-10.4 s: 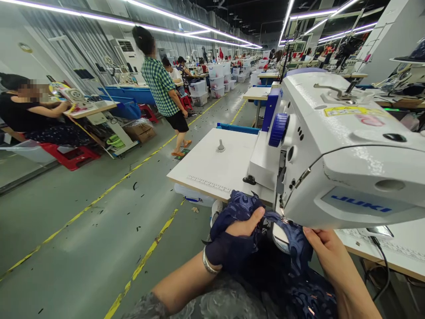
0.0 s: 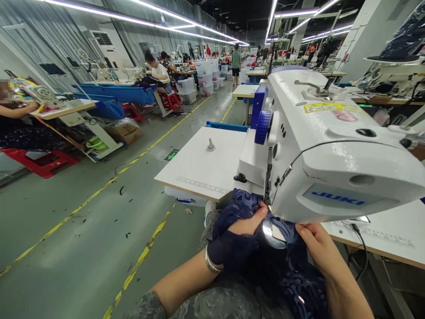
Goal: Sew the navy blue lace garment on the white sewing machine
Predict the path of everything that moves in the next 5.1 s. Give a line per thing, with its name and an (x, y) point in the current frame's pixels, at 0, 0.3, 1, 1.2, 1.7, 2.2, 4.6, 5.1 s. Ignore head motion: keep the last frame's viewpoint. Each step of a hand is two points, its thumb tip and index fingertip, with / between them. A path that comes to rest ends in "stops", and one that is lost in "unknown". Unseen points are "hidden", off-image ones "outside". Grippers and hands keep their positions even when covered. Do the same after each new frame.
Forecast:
navy blue lace garment: (267, 253) (264, 252) (260, 249) (261, 249) (267, 256) (259, 258) (264, 254) (266, 253)
right hand: (295, 223)/(290, 222) (294, 224)/(289, 221) (291, 222)/(285, 215) (292, 221)/(286, 214) (302, 254)/(301, 259) (304, 281)/(301, 276) unknown

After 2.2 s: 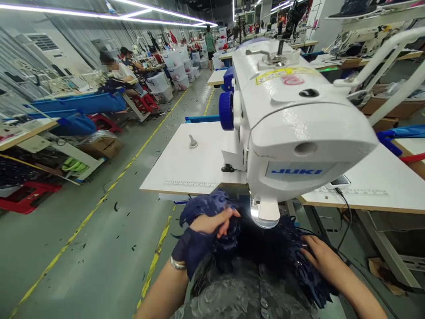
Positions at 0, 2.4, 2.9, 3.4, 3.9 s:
left hand: (232, 207)/(238, 219) (258, 206)/(258, 200) (261, 209)/(263, 198) unknown

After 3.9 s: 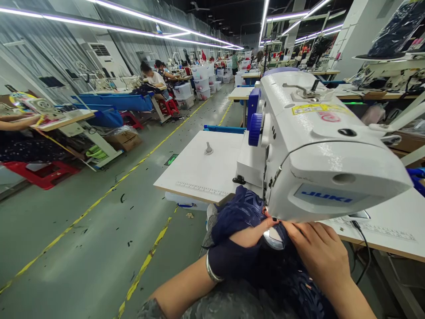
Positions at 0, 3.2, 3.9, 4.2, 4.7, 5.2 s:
navy blue lace garment: (264, 253) (266, 254) (259, 252) (262, 251) (268, 253) (258, 267)
left hand: (277, 242)/(281, 221) (268, 218)/(269, 209) (255, 211)/(256, 217) (248, 216)/(247, 219) (251, 220)/(247, 224) unknown
right hand: (294, 229)/(284, 223) (294, 222)/(288, 220) (288, 221)/(282, 215) (288, 219)/(283, 210) (295, 228)/(295, 227) (322, 293)/(318, 287)

